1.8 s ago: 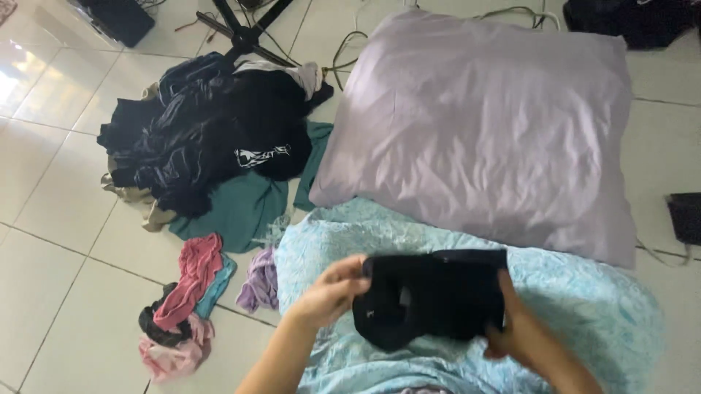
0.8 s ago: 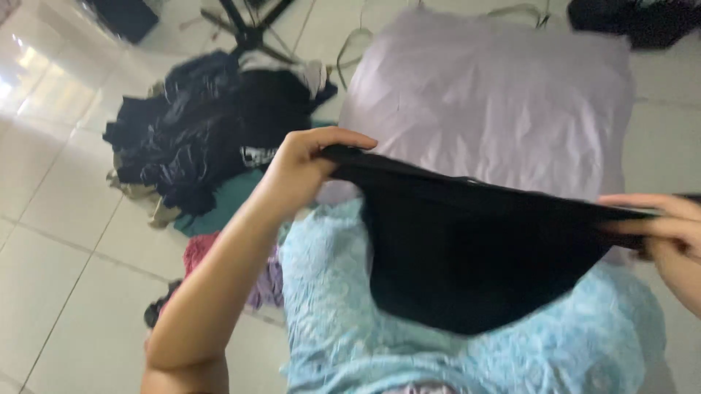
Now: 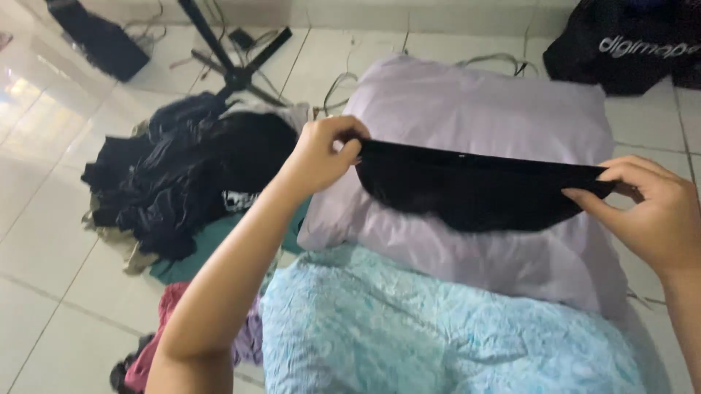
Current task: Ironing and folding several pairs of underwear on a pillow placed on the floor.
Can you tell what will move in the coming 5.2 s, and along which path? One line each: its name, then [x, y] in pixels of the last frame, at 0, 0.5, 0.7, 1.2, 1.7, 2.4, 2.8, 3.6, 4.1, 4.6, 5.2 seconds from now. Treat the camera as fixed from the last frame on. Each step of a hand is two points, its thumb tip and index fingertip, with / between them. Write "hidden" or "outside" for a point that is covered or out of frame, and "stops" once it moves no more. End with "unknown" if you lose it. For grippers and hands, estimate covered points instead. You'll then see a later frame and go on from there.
plain black underwear: [471, 190] [442, 205] [440, 217] [444, 195] [459, 270] outside outside hidden hidden hidden hidden
coral pink underwear: [169, 312] [169, 312] [169, 312] [169, 312] [169, 312] [169, 312] [169, 312] [169, 312] [173, 317] [161, 365] outside
left hand: [357, 151]/[368, 145] [357, 244]/[358, 236] [360, 239]/[361, 234] [396, 179]/[391, 173] [434, 271]/[437, 247] outside outside [366, 288]/[372, 271] [168, 336]/[162, 330] [152, 333]/[175, 326] [311, 388]/[315, 368]
right hand: [567, 205]/[590, 195] [540, 284]/[529, 267] [541, 286]/[534, 272] [457, 201]/[466, 177] [457, 298]/[437, 259] outside outside unknown

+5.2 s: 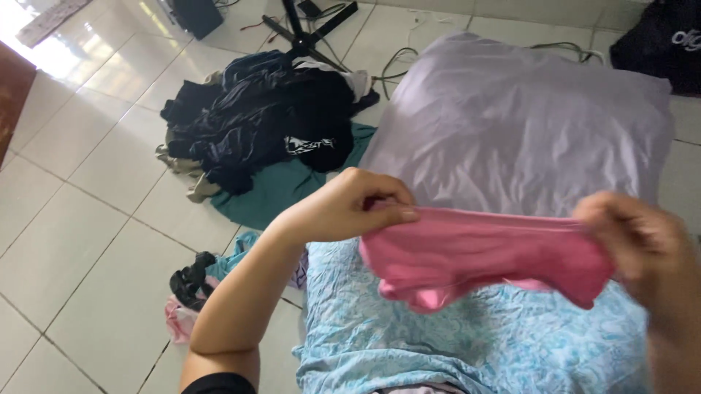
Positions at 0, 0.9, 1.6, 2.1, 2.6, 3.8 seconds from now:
coral pink underwear: [482, 256] [521, 181] [516, 138] [486, 182] [481, 168] outside
left hand: [411, 219]/[409, 214] [405, 115]/[407, 109] [411, 82]/[413, 75] [395, 164]/[405, 160] [429, 143]/[429, 120] outside
right hand: [588, 227]/[581, 244] [663, 180]/[664, 171] [646, 143]/[649, 124] [590, 250]/[587, 240] [519, 165]/[537, 140] outside

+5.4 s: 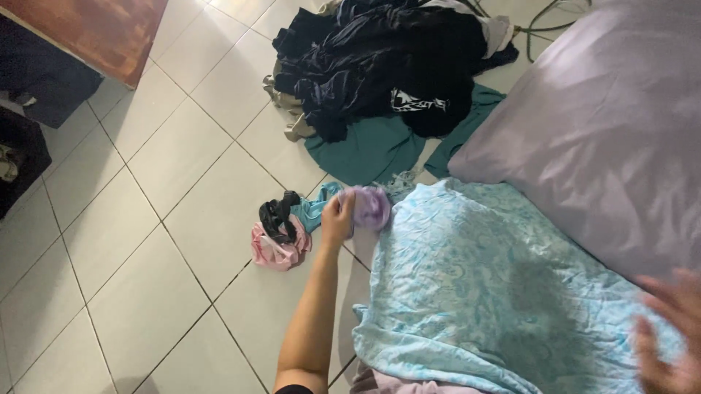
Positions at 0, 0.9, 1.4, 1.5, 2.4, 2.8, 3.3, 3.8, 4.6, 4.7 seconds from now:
lilac underwear: [367, 208] [631, 343] [589, 256] [613, 257] outside outside outside outside [690, 180] [698, 179]
left hand: [351, 196]/[352, 195] [503, 256]/[509, 243] [615, 273]/[686, 133] [617, 291]/outside [556, 243]/[543, 245] [544, 194]/[558, 186] [579, 126]/[561, 126] [570, 93]/[588, 96] [551, 146]/[552, 150] [574, 110]/[573, 117]
right hand: [637, 321]/[647, 300] outside [546, 330]/[555, 282] [568, 307]/[567, 277] outside outside outside outside outside outside

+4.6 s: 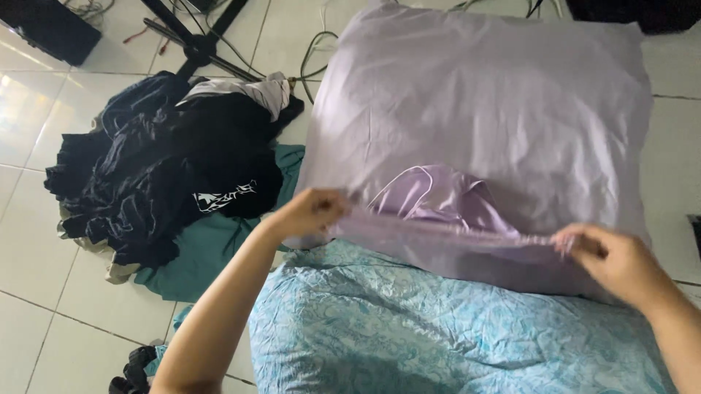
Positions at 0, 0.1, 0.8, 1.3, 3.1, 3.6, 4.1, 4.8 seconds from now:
lilac underwear: [444, 213] [451, 207] [407, 197] [525, 340] hidden hidden hidden hidden
turquoise underwear: [166, 341] [166, 341] [166, 341] [166, 341] [196, 327] outside outside outside
left hand: [344, 212]/[349, 212] [349, 166]/[355, 169] [416, 221]/[397, 181] [469, 297]/[474, 317] [185, 349]/[183, 343] outside outside outside
right hand: [563, 252]/[554, 242] [561, 207]/[558, 196] [439, 231]/[428, 200] [577, 349]/[578, 287] unknown

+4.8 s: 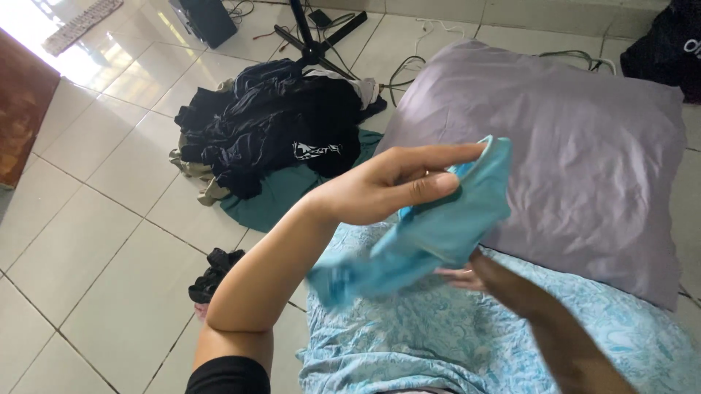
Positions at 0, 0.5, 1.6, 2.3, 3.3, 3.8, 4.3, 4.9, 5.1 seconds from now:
turquoise underwear: [433, 230] [516, 214] [472, 239] [570, 132] [506, 154] [513, 150] [508, 138] [562, 210] [621, 234]
left hand: [447, 184]/[483, 151] [437, 221]/[472, 174] [373, 193]/[388, 201] [360, 165]/[371, 156] [406, 189]/[413, 175] [430, 138]/[427, 142] [471, 176]/[463, 153] [513, 210]/[516, 231] [549, 225]/[549, 249]
right hand: [467, 246]/[449, 248] [635, 180]/[570, 172] [541, 294]/[547, 274] unknown

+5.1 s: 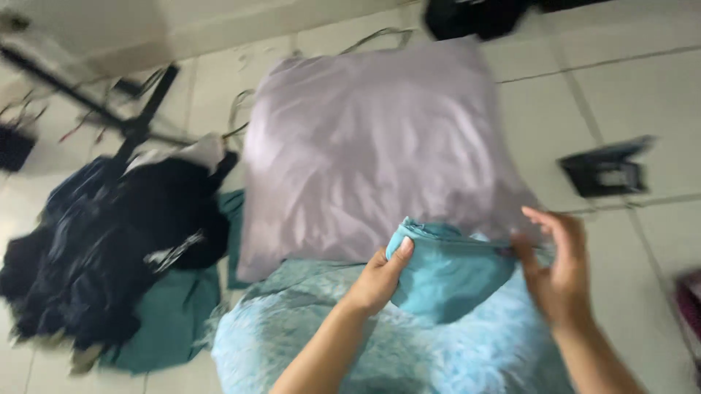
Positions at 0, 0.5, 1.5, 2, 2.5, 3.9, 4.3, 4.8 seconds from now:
turquoise underwear: [449, 274] [670, 318] hidden hidden hidden hidden hidden hidden
black underwear with printed label: outside outside outside outside outside [311, 393] outside [400, 345]
left hand: [411, 246]/[425, 264] [649, 330]/[639, 305] [413, 280]/[418, 263] outside outside outside/[167, 381] outside outside
right hand: [504, 250]/[512, 222] outside unknown

